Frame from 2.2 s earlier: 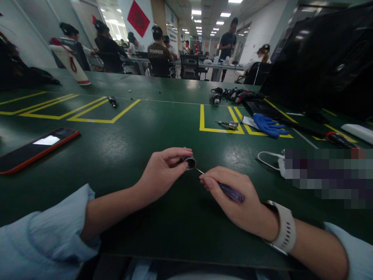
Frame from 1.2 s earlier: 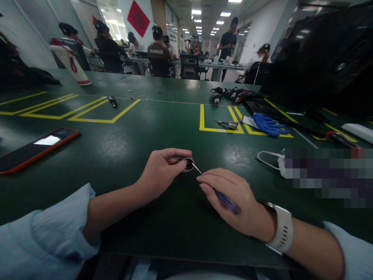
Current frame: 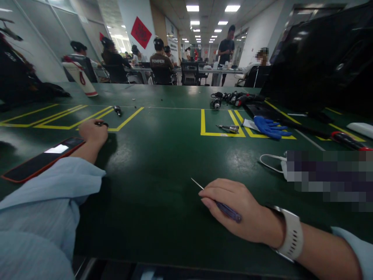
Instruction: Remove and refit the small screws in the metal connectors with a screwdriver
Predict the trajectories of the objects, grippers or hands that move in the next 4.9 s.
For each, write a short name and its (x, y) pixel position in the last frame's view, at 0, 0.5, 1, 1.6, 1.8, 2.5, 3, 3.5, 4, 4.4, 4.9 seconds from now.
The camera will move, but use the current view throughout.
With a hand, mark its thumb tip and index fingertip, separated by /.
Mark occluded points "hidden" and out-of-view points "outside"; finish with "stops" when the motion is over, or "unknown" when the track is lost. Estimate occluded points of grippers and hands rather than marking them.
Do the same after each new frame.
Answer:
purple-handled screwdriver: (220, 205) (220, 206) (223, 201) (240, 181) (230, 183) (225, 184) (228, 185) (230, 173) (229, 173) stops
round metal connector: (102, 124) (105, 124) (135, 121) (193, 163) (194, 164) (196, 165) (196, 165) (197, 168) (197, 168) (196, 166) (195, 164)
left hand: (115, 123)/(109, 124) (121, 124)/(109, 126) (142, 121)/(142, 118) (199, 173)/(198, 155) (201, 174)/(200, 157) (201, 175)/(201, 158) (201, 174)/(201, 158) (201, 175)/(203, 161) (202, 176)/(203, 161) (202, 175)/(201, 158) (202, 174)/(199, 157)
right hand: (205, 204)/(198, 204) (205, 206)/(200, 208) (209, 201)/(202, 203) (223, 178)/(222, 178) (218, 183)/(217, 183) (214, 185)/(211, 185) (216, 184)/(213, 184) (216, 170)/(216, 174) (215, 171)/(215, 177) stops

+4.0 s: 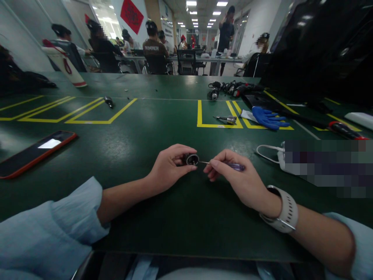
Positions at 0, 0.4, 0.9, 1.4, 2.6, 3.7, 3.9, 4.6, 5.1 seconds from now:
purple-handled screwdriver: (224, 165) (225, 166) (224, 168) (225, 164) (223, 163) (223, 161) (223, 161) (255, 155) (248, 156)
round metal connector: (192, 160) (191, 158) (190, 156) (190, 154) (190, 152) (190, 153) (190, 153) (179, 124) (205, 113)
left hand: (197, 168)/(199, 153) (197, 167)/(196, 150) (197, 166)/(194, 149) (197, 164)/(193, 147) (197, 161)/(193, 145) (197, 162)/(196, 147) (197, 162)/(196, 146) (187, 127)/(183, 121) (210, 118)/(208, 109)
right hand: (209, 163)/(210, 169) (211, 164)/(210, 167) (209, 166)/(208, 168) (214, 162)/(211, 165) (210, 161)/(208, 162) (211, 160)/(209, 161) (212, 158)/(211, 161) (241, 151)/(237, 151) (236, 152)/(232, 151)

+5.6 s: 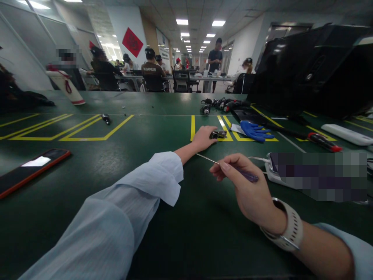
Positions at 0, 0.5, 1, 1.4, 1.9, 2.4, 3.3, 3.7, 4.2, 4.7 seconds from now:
purple-handled screwdriver: (232, 168) (229, 175) (243, 165) (245, 159) (270, 158) (238, 177) (215, 178) (221, 171) (201, 171) (215, 161)
round metal connector: (222, 134) (222, 134) (222, 134) (225, 132) (230, 113) (180, 171) (182, 176) (180, 171) (178, 173) (176, 171)
left hand: (217, 140)/(217, 130) (203, 223)/(187, 227) (209, 152)/(205, 151) (225, 139)/(227, 132) (230, 120)/(232, 111) (183, 185)/(183, 166) (181, 187)/(194, 182) (176, 186)/(190, 183) (173, 181)/(187, 181) (175, 178)/(181, 164)
right hand: (222, 165)/(219, 166) (216, 173)/(214, 175) (231, 159)/(229, 159) (232, 154)/(230, 155) (257, 150)/(255, 147) (224, 171)/(219, 176) (204, 179)/(204, 176) (211, 169)/(209, 168) (192, 170)/(190, 165) (210, 157)/(203, 158)

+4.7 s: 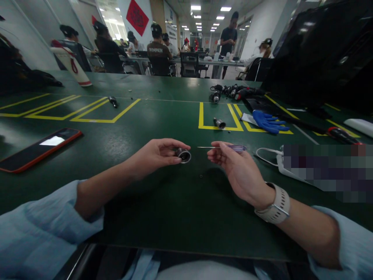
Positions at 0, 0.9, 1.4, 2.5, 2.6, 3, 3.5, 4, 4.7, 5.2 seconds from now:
purple-handled screwdriver: (225, 148) (229, 169) (226, 163) (225, 180) (224, 183) (216, 190) (216, 194) (216, 193) (222, 189) (247, 175)
round metal connector: (184, 156) (188, 159) (188, 159) (188, 163) (187, 164) (186, 164) (184, 165) (184, 164) (149, 123) (179, 154)
left hand: (183, 162)/(189, 149) (187, 164)/(192, 151) (189, 164)/(192, 153) (190, 164)/(189, 154) (191, 165)/(190, 155) (191, 164)/(193, 156) (188, 163)/(194, 157) (189, 163)/(194, 157) (157, 129)/(153, 117) (192, 162)/(182, 150)
right hand: (221, 143)/(213, 144) (217, 169)/(208, 171) (213, 159)/(212, 172) (209, 179)/(200, 180) (208, 181)/(197, 181) (202, 188)/(193, 188) (202, 190)/(194, 191) (203, 188)/(195, 187) (208, 188)/(198, 183) (235, 168)/(223, 184)

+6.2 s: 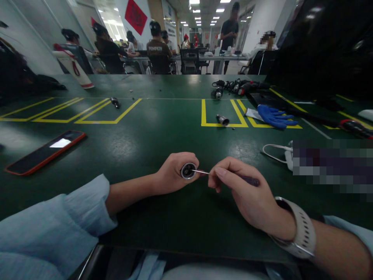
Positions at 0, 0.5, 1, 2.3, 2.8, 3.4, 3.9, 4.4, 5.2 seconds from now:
purple-handled screwdriver: (232, 177) (231, 174) (231, 176) (229, 173) (231, 175) (230, 175) (230, 175) (227, 175) (227, 198)
right hand: (216, 172)/(214, 183) (216, 169)/(214, 180) (215, 170)/(213, 183) (216, 165)/(215, 177) (216, 168)/(215, 180) (215, 168)/(215, 180) (217, 168)/(215, 180) (215, 169)/(212, 180) (209, 192)/(211, 205)

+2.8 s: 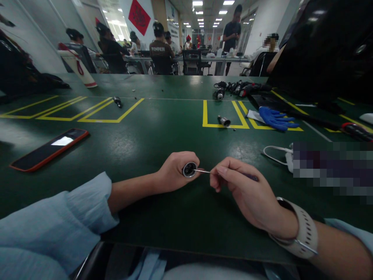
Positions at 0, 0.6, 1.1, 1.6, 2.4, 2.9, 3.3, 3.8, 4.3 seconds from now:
purple-handled screwdriver: (232, 175) (232, 175) (232, 175) (228, 175) (228, 198) (233, 180) (230, 173) (229, 178) (229, 174)
right hand: (217, 168)/(216, 180) (216, 168)/(216, 180) (218, 169)/(216, 180) (216, 169)/(214, 180) (211, 191)/(212, 204) (215, 170)/(214, 187) (217, 163)/(215, 179) (214, 172)/(209, 183) (216, 167)/(212, 181)

